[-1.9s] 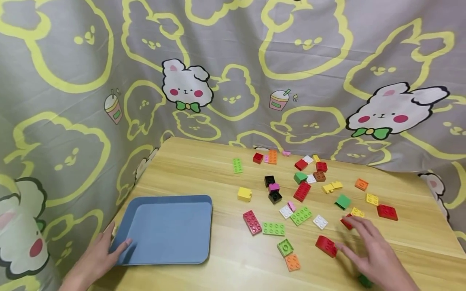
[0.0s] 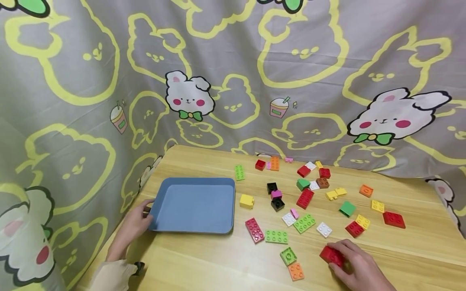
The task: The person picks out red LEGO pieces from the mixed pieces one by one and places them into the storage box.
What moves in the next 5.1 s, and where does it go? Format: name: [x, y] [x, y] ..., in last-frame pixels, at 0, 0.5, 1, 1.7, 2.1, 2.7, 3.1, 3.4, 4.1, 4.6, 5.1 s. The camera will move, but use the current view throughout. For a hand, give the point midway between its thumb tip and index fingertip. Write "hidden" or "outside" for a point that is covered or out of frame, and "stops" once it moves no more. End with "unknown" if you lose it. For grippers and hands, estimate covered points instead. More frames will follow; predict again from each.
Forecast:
blue plastic tray: [194, 205] [205, 188] [212, 183] stops
red curved LEGO brick: [332, 256] [330, 252] [324, 245] [303, 224] [269, 200] [231, 189] [229, 194] stops
left hand: [151, 209] [167, 186] [174, 178] stops
right hand: [328, 260] [327, 256] [322, 248] [301, 225] [265, 201] [228, 192] [227, 197] [227, 198] [230, 193] [248, 202] [259, 218]

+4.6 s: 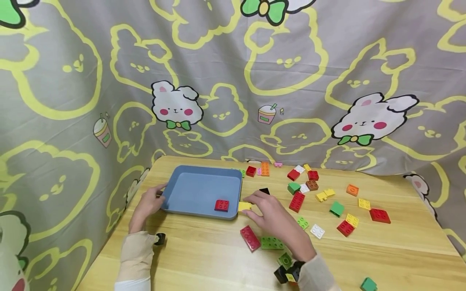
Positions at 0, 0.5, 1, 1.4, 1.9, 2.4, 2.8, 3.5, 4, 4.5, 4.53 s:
long red LEGO plate: [250, 238] [250, 238] [247, 234] [246, 234] [244, 234] [243, 227] [228, 210] [201, 196] [196, 201] stops
right hand: [242, 209] [253, 224] [245, 238] [244, 240] [245, 239] [240, 226] [226, 212] [199, 198] [195, 202] stops

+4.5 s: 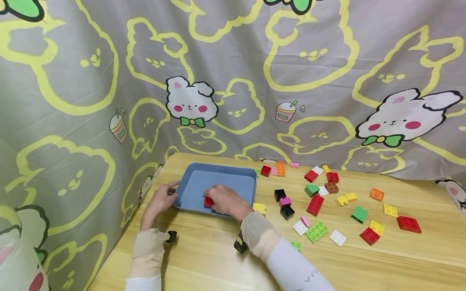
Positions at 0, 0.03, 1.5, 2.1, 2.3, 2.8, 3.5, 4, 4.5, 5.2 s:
red curved LEGO brick: [408, 224] [408, 224] [408, 224] [408, 224] [408, 224] [408, 224] [408, 224] [411, 222] [413, 222] [407, 208]
right hand: [208, 205] [207, 204] [261, 215] [289, 207] [305, 209] [356, 195] [409, 205] [405, 218] [411, 222] [402, 207]

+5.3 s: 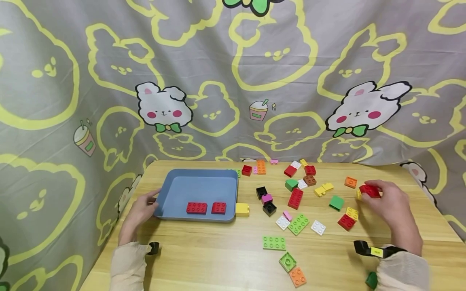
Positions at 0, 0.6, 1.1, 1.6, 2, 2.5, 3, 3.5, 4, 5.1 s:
red curved LEGO brick: [369, 191] [347, 186] [330, 186] [321, 185] [315, 185] [303, 186] [280, 187] [248, 188] [224, 189] hidden
right hand: [368, 190] [343, 187] [328, 187] [319, 187] [312, 186] [300, 188] [276, 189] [244, 190] [219, 192] [218, 197]

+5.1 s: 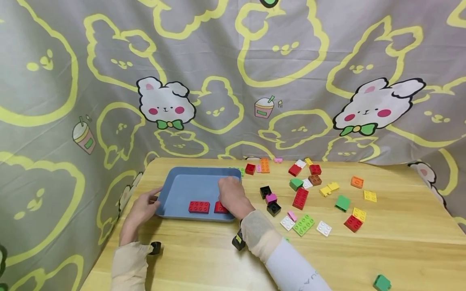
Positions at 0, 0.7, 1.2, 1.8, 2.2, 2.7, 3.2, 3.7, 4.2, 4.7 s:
small square red LEGO brick: [353, 224] [353, 224] [353, 224] [353, 224] [353, 224] [354, 223] [350, 221] [350, 219] [346, 208] [323, 205]
right hand: [221, 196] [230, 190] [271, 198] [323, 211] [354, 215] [357, 221] [351, 225] [351, 223] [344, 212] [319, 207]

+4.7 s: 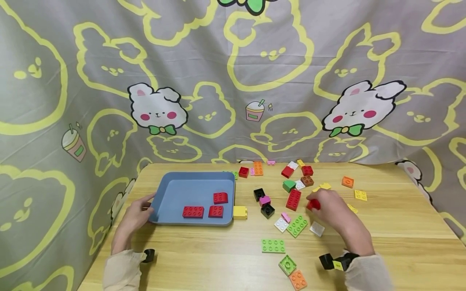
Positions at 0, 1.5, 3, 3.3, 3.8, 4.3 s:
small square red LEGO brick: [314, 205] [235, 194] [200, 200] stops
right hand: [311, 207] [232, 197] [199, 201] [199, 197] [213, 198] [235, 206]

